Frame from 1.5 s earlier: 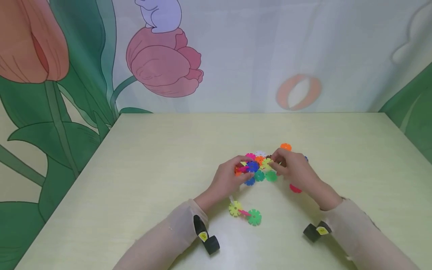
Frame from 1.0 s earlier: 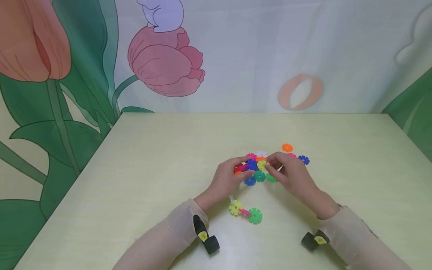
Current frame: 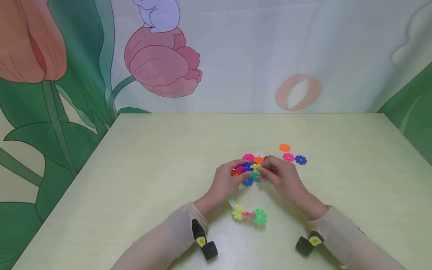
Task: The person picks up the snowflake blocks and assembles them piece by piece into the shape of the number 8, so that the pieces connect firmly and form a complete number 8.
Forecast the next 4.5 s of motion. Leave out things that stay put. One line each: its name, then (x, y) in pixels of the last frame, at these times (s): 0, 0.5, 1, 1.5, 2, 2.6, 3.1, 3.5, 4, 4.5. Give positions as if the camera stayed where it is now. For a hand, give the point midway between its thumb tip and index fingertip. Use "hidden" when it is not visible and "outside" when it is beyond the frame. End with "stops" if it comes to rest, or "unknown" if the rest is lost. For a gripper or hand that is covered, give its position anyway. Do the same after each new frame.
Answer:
yellow snowflake block: (256, 168) (256, 166) (252, 164) (249, 163) (248, 162) (247, 163) hidden hidden hidden hidden
pink snowflake block: (248, 157) (248, 157) (248, 157) (248, 157) (248, 157) (251, 156) (255, 156) (259, 155) (264, 152) (262, 161)
right hand: (256, 169) (256, 165) (254, 165) (249, 154) (247, 156) (249, 152) (253, 151) (257, 150) (263, 147) (261, 156)

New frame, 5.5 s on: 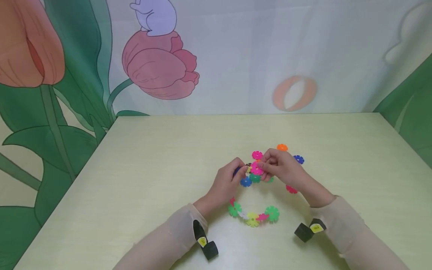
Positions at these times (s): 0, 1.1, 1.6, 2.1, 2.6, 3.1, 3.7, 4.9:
yellow snowflake block: (248, 170) (250, 169) (249, 171) (242, 171) (238, 170) stops
pink snowflake block: (257, 168) (256, 167) (255, 171) (252, 168) (247, 168) stops

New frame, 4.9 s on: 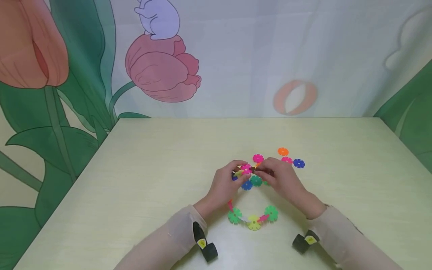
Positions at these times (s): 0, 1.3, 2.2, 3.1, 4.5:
pink snowflake block: (246, 169) (233, 169) (235, 170) (237, 173) (238, 175)
light green snowflake block: (267, 182) (268, 180) (265, 168) (256, 170) (255, 172)
right hand: (252, 171) (263, 178) (262, 165) (252, 167) (259, 154)

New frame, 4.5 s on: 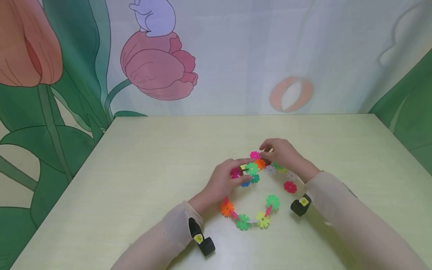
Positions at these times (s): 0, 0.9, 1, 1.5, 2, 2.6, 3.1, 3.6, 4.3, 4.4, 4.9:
multicolored snowflake block chain: (227, 208) (226, 210) (226, 210) (225, 208) (226, 207) (227, 210) (245, 217) (242, 217) stops
pink snowflake block: (236, 173) (234, 172) (234, 172) (232, 170) (231, 169) (231, 171) (235, 183) hidden hidden hidden hidden
brown snowflake block: (243, 170) (241, 169) (241, 169) (237, 166) (235, 166) (236, 167) hidden hidden hidden hidden hidden
light green snowflake block: (252, 169) (250, 167) (249, 167) (246, 164) (244, 162) (244, 164) (238, 166) (230, 166) stops
pink snowflake block: (255, 155) (256, 153) (257, 151) (257, 149) (255, 162) (251, 165) (249, 165) (242, 163) stops
left hand: (250, 167) (248, 165) (247, 165) (245, 162) (243, 161) (243, 163) (243, 161) (239, 160) stops
right hand: (256, 152) (253, 151) (254, 149) (256, 148) (255, 163) (250, 167) (249, 165) (249, 169) (248, 176) (246, 176) (243, 178)

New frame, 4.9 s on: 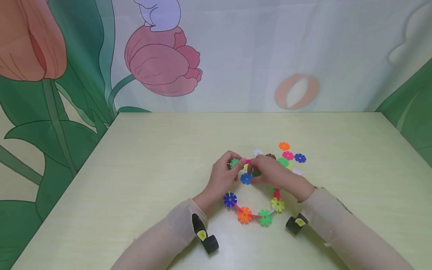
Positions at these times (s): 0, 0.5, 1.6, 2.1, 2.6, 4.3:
pink snowflake block: (248, 161) (247, 161) (251, 164) (252, 167) (249, 164) (241, 166)
light blue snowflake block: (246, 178) (247, 177) (260, 162) (257, 167) (256, 162) (248, 163)
right hand: (247, 176) (249, 175) (256, 159) (253, 164) (254, 159) unknown

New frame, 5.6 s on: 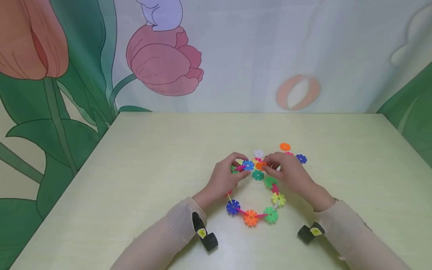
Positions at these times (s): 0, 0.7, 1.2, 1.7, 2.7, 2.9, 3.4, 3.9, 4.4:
multicolored snowflake block chain: (251, 218) (255, 218) (261, 218) (262, 218) (264, 219) (266, 219) (270, 216) stops
yellow snowflake block: (229, 198) (231, 200) (237, 200) (237, 203) (237, 208) (238, 209) (242, 211) stops
pink snowflake block: hidden hidden (232, 191) (231, 195) (230, 201) (231, 202) (234, 204) stops
light green snowflake block: (234, 170) (234, 171) (239, 175) (238, 179) hidden hidden (235, 186) stops
light blue snowflake block: (248, 166) (247, 167) (249, 163) (246, 164) (240, 166) (239, 168) stops
orange snowflake block: (261, 165) (256, 169) (257, 163) (255, 163) (252, 167) stops
right hand: (260, 167) (254, 171) (255, 164) (255, 165) (263, 175) (261, 173) (259, 169) stops

